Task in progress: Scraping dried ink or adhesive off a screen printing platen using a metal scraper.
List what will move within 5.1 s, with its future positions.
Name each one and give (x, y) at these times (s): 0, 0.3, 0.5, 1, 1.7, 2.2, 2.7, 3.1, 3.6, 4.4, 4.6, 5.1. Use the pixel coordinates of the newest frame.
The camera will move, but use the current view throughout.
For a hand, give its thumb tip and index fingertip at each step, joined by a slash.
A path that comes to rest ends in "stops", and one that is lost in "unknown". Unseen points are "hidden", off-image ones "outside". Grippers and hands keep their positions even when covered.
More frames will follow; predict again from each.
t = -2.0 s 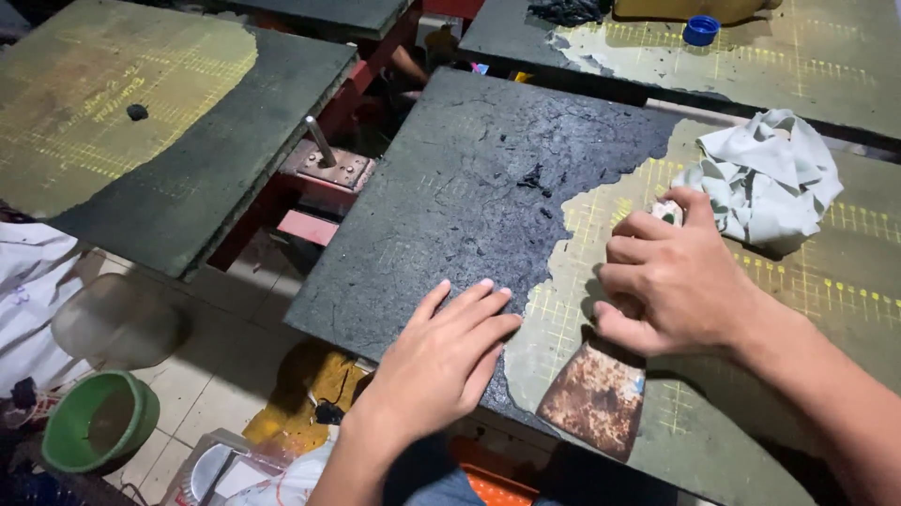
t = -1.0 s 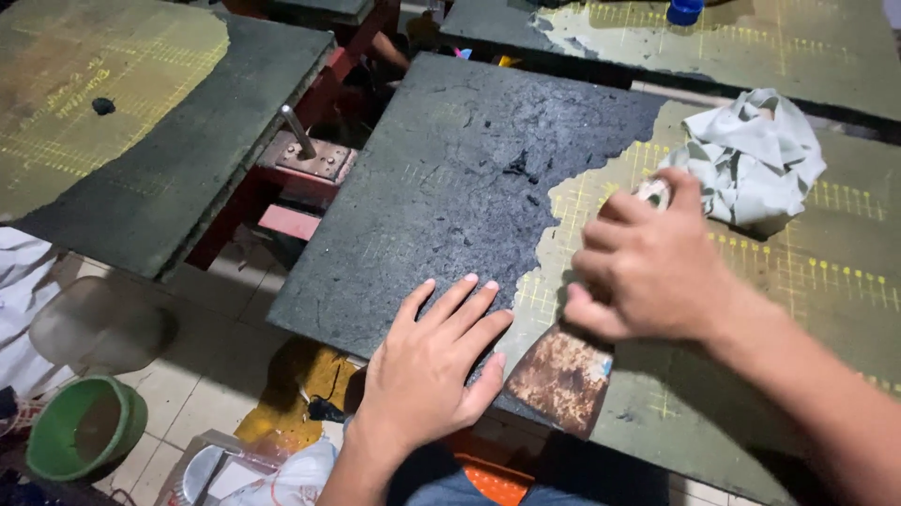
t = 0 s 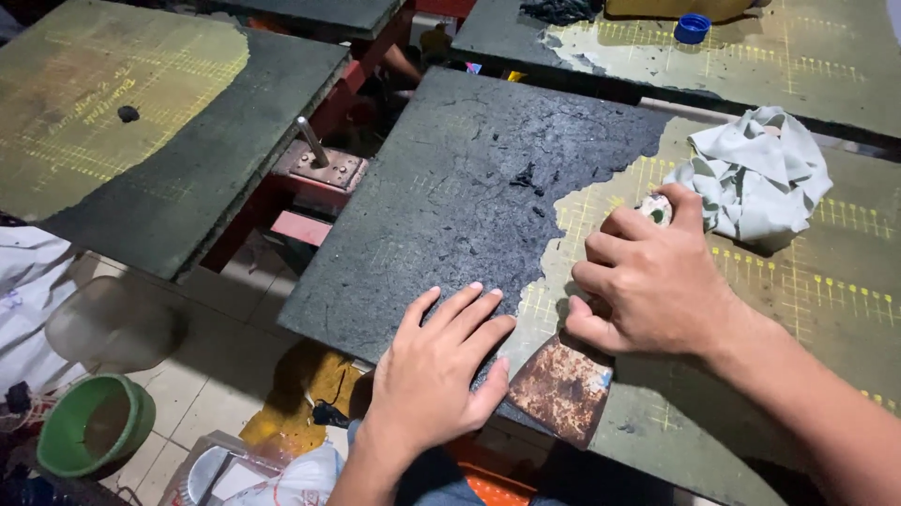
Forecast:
rusty metal scraper: (577, 358) (577, 359) (574, 360) (590, 343) (584, 359) (587, 363) (583, 359) (581, 352) (585, 353) (586, 361) (599, 348) (580, 362)
left hand: (507, 359)/(512, 325) (507, 361)/(513, 325) (505, 361)/(514, 325) (512, 359)/(512, 326) (510, 354)/(519, 325) (515, 340)/(519, 298) (510, 356)/(526, 322) (509, 356)/(523, 321) (502, 344)/(521, 315) (493, 347)/(515, 318) (492, 357)/(507, 328) (508, 360)/(513, 325)
right hand: (567, 299)/(610, 290) (566, 298)/(606, 289) (564, 299)/(602, 289) (586, 284)/(626, 278) (579, 307)/(619, 298) (584, 305)/(619, 298) (577, 303)/(613, 297) (574, 297)/(603, 297) (580, 299)/(615, 292) (580, 310)/(613, 305) (602, 289)/(633, 290) (568, 305)/(613, 300)

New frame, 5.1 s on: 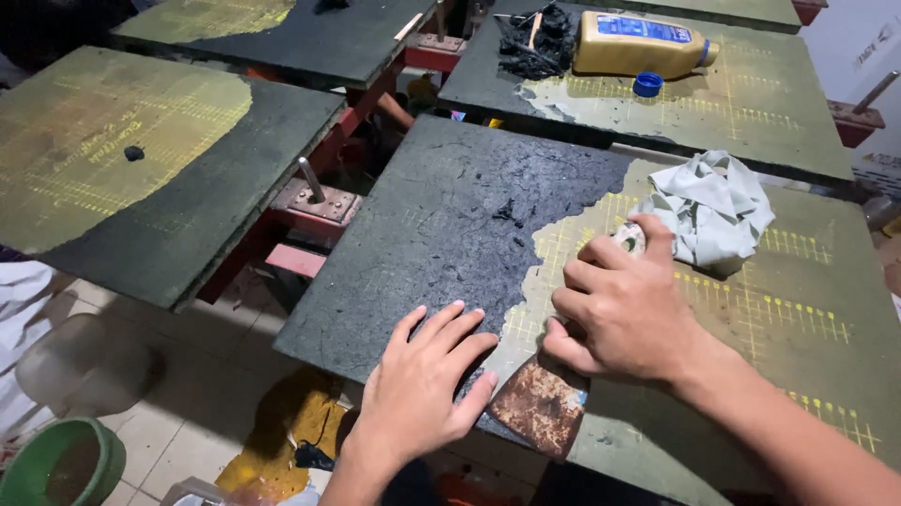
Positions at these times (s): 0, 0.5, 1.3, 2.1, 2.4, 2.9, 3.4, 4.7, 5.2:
rusty metal scraper: (558, 374) (569, 364) (563, 368) (510, 465) (562, 381) (558, 368) (518, 433) (569, 390) (579, 368)
left hand: (492, 375)/(496, 343) (504, 399)/(495, 329) (499, 378)/(492, 317) (480, 362)/(490, 320) (482, 364)/(491, 320) (488, 368)/(491, 320) (481, 365)/(491, 322) (503, 391)/(492, 324) (504, 397)/(493, 323)
right hand: (544, 321)/(585, 316) (564, 309)/(584, 301) (558, 315)/(588, 313) (495, 410)/(518, 391) (557, 328)/(572, 319) (554, 317)/(596, 310) (501, 380)/(531, 361) (559, 330)/(601, 318) (569, 323)/(609, 306)

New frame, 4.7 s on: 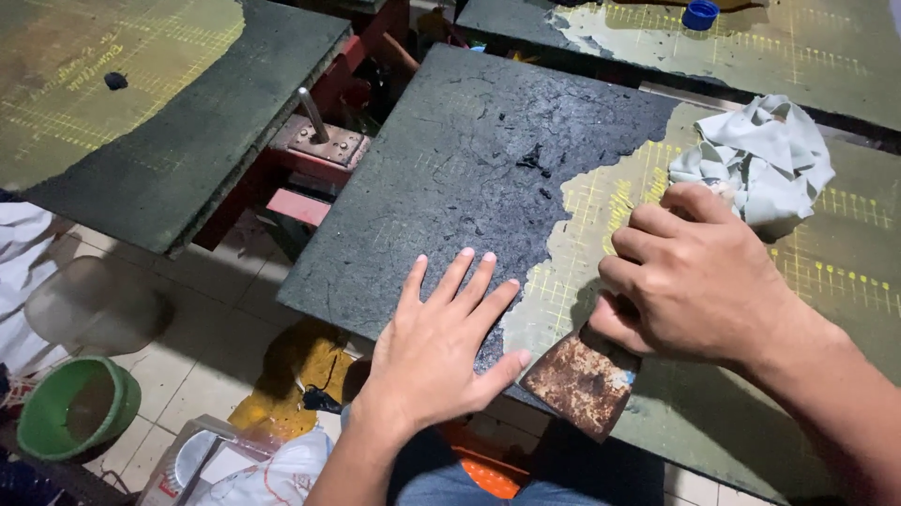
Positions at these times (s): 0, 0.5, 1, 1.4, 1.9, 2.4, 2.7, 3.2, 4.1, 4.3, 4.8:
rusty metal scraper: (597, 357) (608, 334) (601, 356) (599, 356) (622, 336) (598, 354) (603, 353) (598, 354) (596, 336) (602, 315) (584, 345)
left hand: (525, 355)/(514, 284) (525, 362)/(516, 283) (518, 364)/(514, 286) (517, 363)/(515, 285) (523, 357)/(516, 281) (514, 361)/(516, 287) (504, 355)/(516, 286) (522, 353)/(522, 288) (522, 325)/(523, 275) (525, 336)/(530, 283) (521, 329)/(529, 284)
right hand: (590, 293)/(638, 282) (601, 286)/(645, 269) (590, 295)/(630, 286) (589, 299)/(628, 287) (629, 278)/(665, 269) (581, 301)/(626, 286) (597, 297)/(634, 291) (587, 301)/(629, 292) (590, 283)/(619, 272) (600, 263)/(635, 260) (569, 291)/(612, 277)

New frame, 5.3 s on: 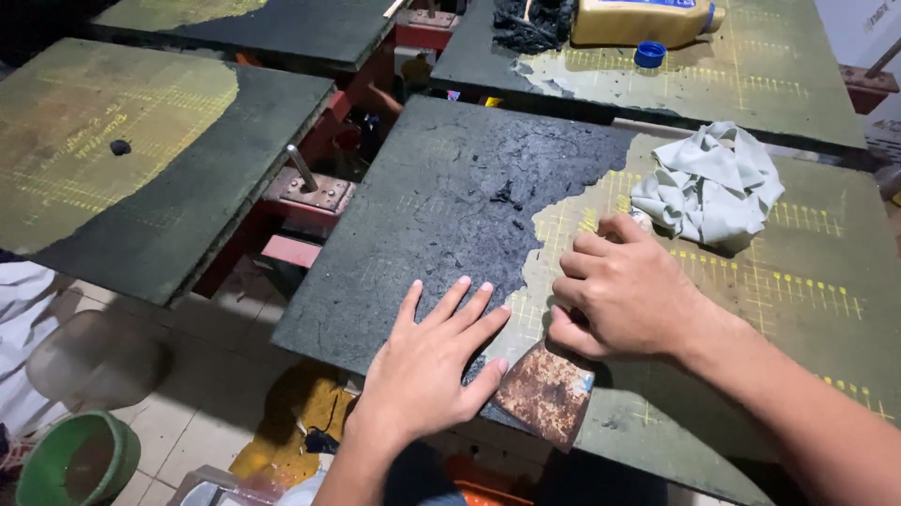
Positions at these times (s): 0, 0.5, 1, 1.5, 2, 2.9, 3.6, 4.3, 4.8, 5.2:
left hand: (506, 362)/(508, 308) (501, 367)/(501, 315) (497, 363)/(503, 319) (495, 363)/(503, 320) (495, 363)/(503, 321) (521, 380)/(503, 322) (521, 390)/(506, 321) (524, 443)/(510, 327) (529, 438)/(512, 325) (528, 430)/(512, 325)
right hand: (550, 313)/(584, 305) (554, 312)/(594, 300) (550, 319)/(592, 303) (554, 317)/(592, 307) (560, 309)/(591, 298) (552, 316)/(585, 308) (568, 308)/(594, 308) (559, 318)/(598, 306) (568, 314)/(604, 312) (563, 321)/(599, 316)

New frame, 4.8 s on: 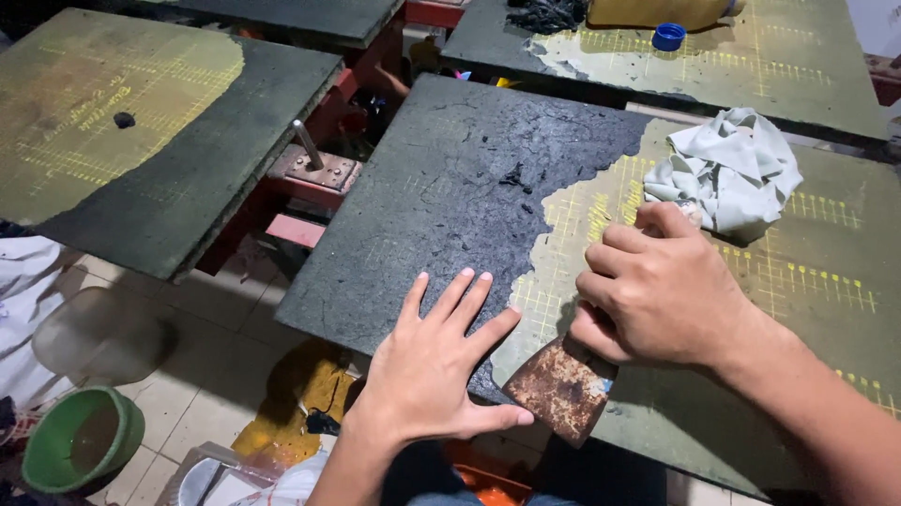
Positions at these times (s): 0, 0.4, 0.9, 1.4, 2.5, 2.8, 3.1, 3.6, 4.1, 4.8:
rusty metal scraper: (579, 363) (575, 360) (581, 333) (578, 359) (575, 355) (572, 360) (570, 360) (572, 363) (571, 354) (585, 358)
left hand: (532, 423)/(518, 310) (531, 415)/(517, 309) (533, 424)/(517, 311) (534, 425)/(518, 312) (516, 387)/(494, 271) (508, 386)/(515, 357) (514, 347)/(503, 289) (508, 341)/(494, 294) (524, 353)/(502, 284) (534, 360)/(504, 314)
right hand: (576, 300)/(612, 298) (570, 307)/(606, 304) (579, 280)/(606, 279) (569, 309)/(605, 299) (565, 315)/(570, 281) (563, 306)/(565, 283) (551, 325)/(549, 293) (561, 344)/(550, 311) (562, 335)/(560, 300) (580, 329)/(574, 314)

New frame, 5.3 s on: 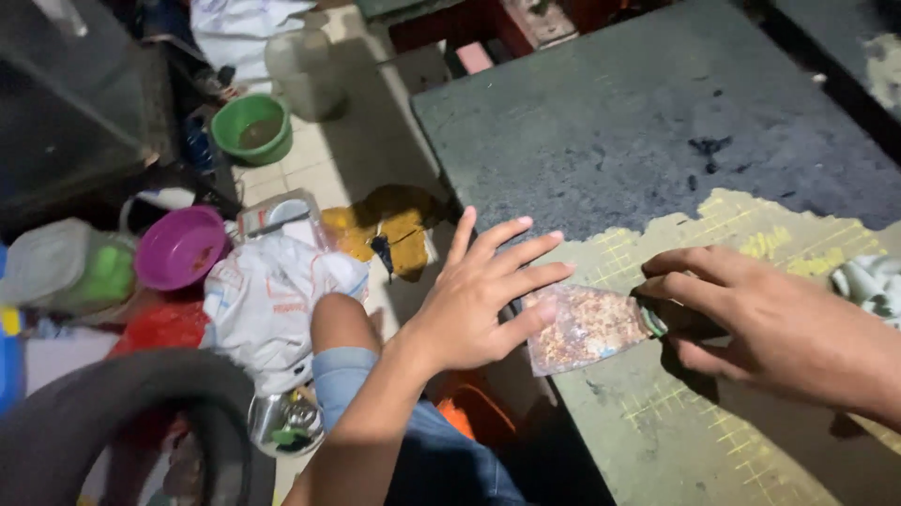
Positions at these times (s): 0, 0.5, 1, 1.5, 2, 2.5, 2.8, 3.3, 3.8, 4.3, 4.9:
rusty metal scraper: (624, 319) (612, 284) (613, 280) (611, 284) (614, 283) (624, 277) (639, 295) (630, 286) (634, 282) (633, 285) (643, 278)
left hand: (552, 306)/(571, 272) (573, 286)/(566, 269) (543, 272)/(569, 249) (532, 273)/(557, 255) (533, 275)/(557, 257) (513, 252)/(535, 231) (520, 226)/(538, 206) (514, 229)/(539, 212) (524, 250)/(548, 212) (520, 243)/(546, 211) (548, 198)/(560, 160)
right hand: (671, 349)/(641, 292) (650, 288)/(623, 240) (660, 272)/(630, 239) (657, 277)/(629, 241) (665, 277)/(633, 242) (687, 298)/(666, 251) (698, 318)/(666, 260) (654, 313)/(652, 258) (652, 309)/(659, 256) (652, 313)/(660, 258) (677, 312)/(666, 244)

